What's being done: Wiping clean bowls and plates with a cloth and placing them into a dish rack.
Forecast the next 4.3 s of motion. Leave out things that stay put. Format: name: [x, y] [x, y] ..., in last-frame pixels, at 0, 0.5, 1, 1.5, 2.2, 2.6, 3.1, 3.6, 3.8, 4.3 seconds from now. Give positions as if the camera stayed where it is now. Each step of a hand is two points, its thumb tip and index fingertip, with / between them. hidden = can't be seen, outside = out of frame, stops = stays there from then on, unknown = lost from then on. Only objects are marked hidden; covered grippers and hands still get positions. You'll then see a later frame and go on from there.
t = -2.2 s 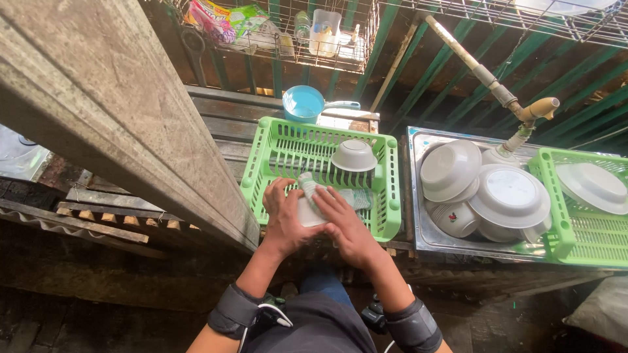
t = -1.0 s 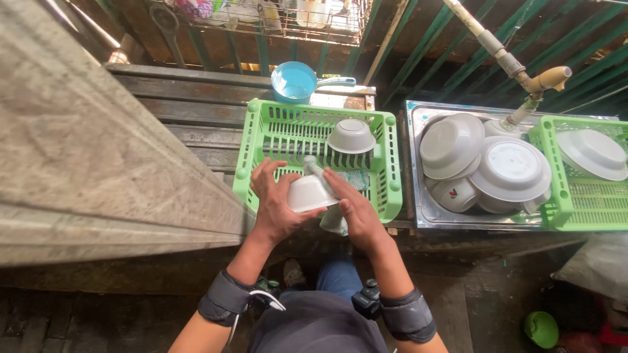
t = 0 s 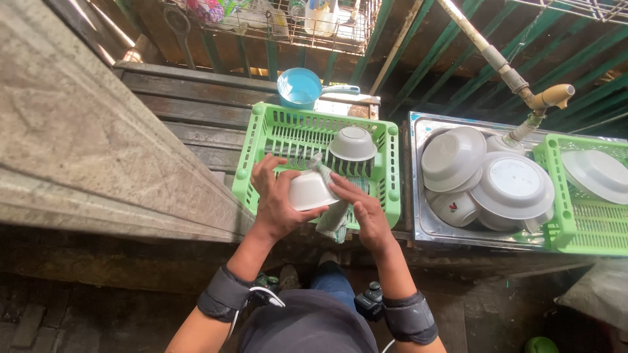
white bowl with rooster print: [312, 191] [309, 194] [314, 196] [317, 199] [340, 202] [338, 194] [328, 196] [325, 195] [317, 197] [317, 199]
green checked cloth: [337, 203] [333, 199] [332, 192] [337, 200] [354, 185] [344, 216] [343, 209] [341, 211] [331, 198] [331, 194]
left hand: [328, 209]/[299, 176] [329, 207]/[300, 175] [332, 212]/[303, 178] [335, 213]/[309, 183] [324, 218]/[319, 189] [318, 205]/[318, 180] [339, 214]/[317, 185] [337, 214]/[310, 185] stops
right hand: [357, 203]/[330, 186] [340, 201]/[315, 191] [345, 184]/[342, 155] [335, 213]/[330, 181] [358, 196]/[354, 176] [361, 184]/[357, 172] [368, 198]/[340, 181] [355, 201]/[343, 180] [340, 220]/[325, 187] [340, 212]/[320, 192]

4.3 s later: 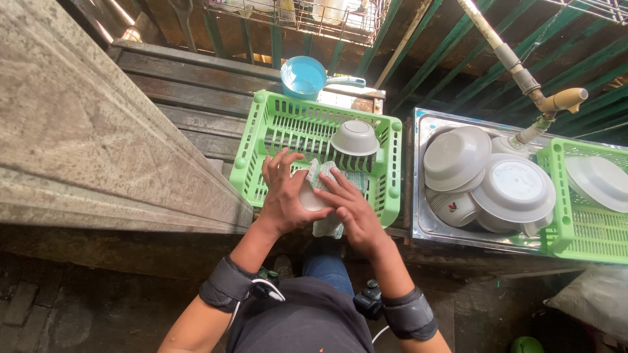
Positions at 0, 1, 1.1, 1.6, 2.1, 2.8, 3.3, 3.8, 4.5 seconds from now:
white bowl with rooster print: [314, 195] [334, 167] [337, 159] [344, 121] [334, 175] [329, 198] [334, 193] [317, 187] [321, 191]
green checked cloth: [328, 191] [345, 191] [349, 192] [358, 160] [341, 160] [335, 167] [333, 165] [332, 182] [332, 172]
left hand: [333, 211]/[308, 176] [352, 190]/[323, 147] [355, 184]/[326, 140] [369, 148]/[330, 96] [347, 194]/[325, 157] [338, 218]/[324, 184] [307, 198]/[322, 173] [313, 198]/[302, 173] [337, 211]/[317, 174]
right hand: [336, 210]/[317, 188] [366, 184]/[352, 149] [374, 176]/[359, 140] [389, 134]/[364, 97] [352, 191]/[342, 154] [341, 211]/[331, 182] [354, 199]/[348, 176] [379, 198]/[356, 175] [341, 191]/[341, 169]

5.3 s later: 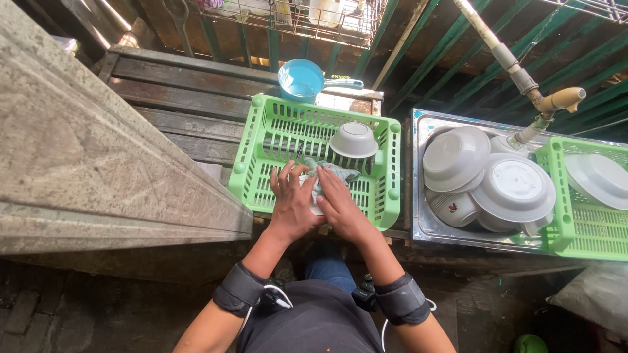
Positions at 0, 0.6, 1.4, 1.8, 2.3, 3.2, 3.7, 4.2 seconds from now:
white bowl with rooster print: [314, 198] [318, 199] [323, 193] [320, 199] [310, 203] [308, 207] [321, 212] [347, 217]
green checked cloth: [329, 174] [331, 176] [337, 175] [336, 175] [326, 177] [329, 185] [333, 186] [346, 189]
left hand: [332, 208]/[314, 180] [339, 216]/[314, 182] [339, 216]/[314, 177] [336, 220]/[311, 180] [327, 217]/[307, 183] [324, 225]/[304, 190] [333, 232]/[307, 196] [360, 236]/[335, 200]
right hand: [321, 200]/[320, 170] [331, 200]/[323, 168] [346, 198]/[336, 171] [337, 197]/[333, 169] [323, 205]/[317, 178] [323, 215]/[331, 183] [349, 213]/[342, 191] [376, 221]/[364, 198]

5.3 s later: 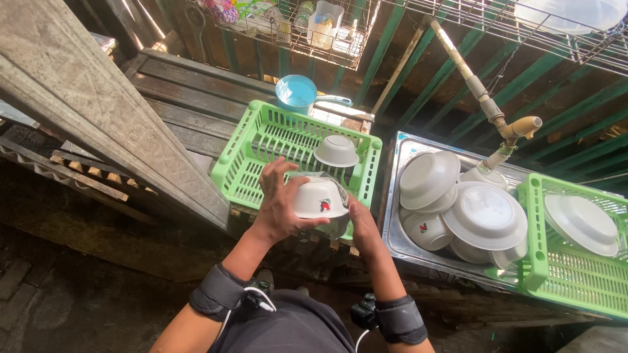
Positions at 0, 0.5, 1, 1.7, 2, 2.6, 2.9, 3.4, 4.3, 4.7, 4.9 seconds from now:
white bowl with rooster print: [320, 198] [303, 196] [291, 195] [309, 195] [317, 196] [317, 181] [313, 182] [295, 182] [302, 182] [303, 191] [301, 189]
green checked cloth: [337, 201] [315, 179] [303, 167] [314, 172] [320, 174] [324, 207] [328, 209] [319, 167] [321, 206] [325, 208] [328, 200]
left hand: [329, 224]/[306, 182] [314, 220]/[295, 178] [309, 212]/[292, 177] [315, 219]/[303, 176] [322, 214]/[311, 181] [282, 199]/[305, 163] [288, 180]/[299, 162] [308, 197]/[293, 170] [286, 163]/[283, 164] [277, 171]/[284, 175] [274, 168]/[279, 174]
right hand: [353, 202]/[334, 187] [328, 205]/[322, 179] [309, 213]/[302, 184] [323, 218]/[330, 175] [341, 211]/[334, 183] [348, 189]/[345, 171] [341, 190]/[337, 176] [313, 188]/[306, 169] [333, 186]/[336, 164] [336, 184]/[335, 162] [343, 181]/[344, 163]

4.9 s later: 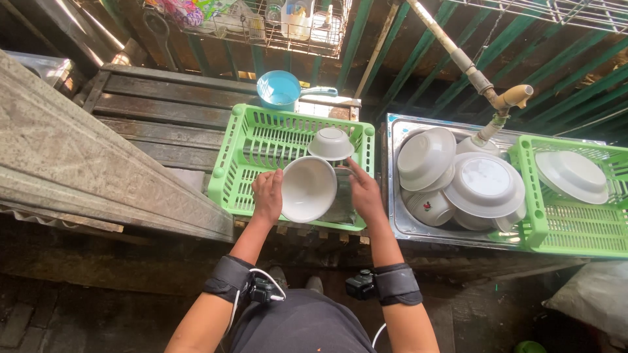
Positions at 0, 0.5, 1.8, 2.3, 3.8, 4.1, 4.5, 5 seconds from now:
white bowl with rooster print: [308, 189] [301, 190] [290, 189] [295, 189] [319, 168] [330, 144] [329, 127] [333, 139]
green checked cloth: [341, 198] [326, 182] [326, 190] stops
left hand: [279, 173]/[282, 177] [285, 172]/[278, 188] [274, 173]/[263, 189] [276, 173]/[270, 189] [315, 196]/[311, 160] [326, 177]/[329, 142] [326, 155]/[323, 124] [327, 165]/[326, 136]
right hand: [350, 176]/[348, 158] [312, 198]/[311, 176] [320, 226]/[305, 201] [324, 217]/[310, 193] [354, 183]/[359, 146] [345, 176]/[341, 130] [343, 151]/[339, 117] [342, 159]/[346, 129]

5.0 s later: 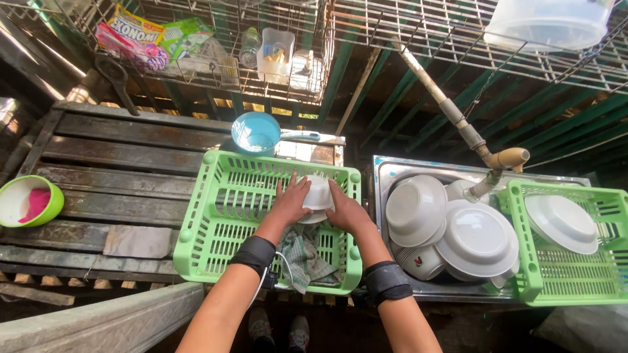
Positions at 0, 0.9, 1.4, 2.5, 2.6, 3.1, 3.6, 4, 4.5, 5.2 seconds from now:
white deep plate: [416, 210] [416, 210] [416, 210] [416, 210] [416, 210] [416, 210] [416, 210] [423, 210] [411, 200] [412, 196]
left hand: [311, 214]/[309, 181] [299, 217]/[306, 180] [292, 197]/[307, 179] [284, 272]/[282, 246] [284, 275]/[282, 249] [294, 277]/[290, 253] [367, 264]/[359, 240] [412, 239]/[397, 209] [405, 222]/[393, 195] [405, 216]/[389, 192]
right hand: [327, 211]/[331, 178] [319, 215]/[315, 174] [325, 216]/[321, 180] [313, 290]/[324, 246] [314, 292]/[326, 247] [329, 293]/[342, 248] [417, 293]/[426, 248] [471, 252]/[489, 212] [439, 248]/[445, 207] [412, 233]/[415, 194]

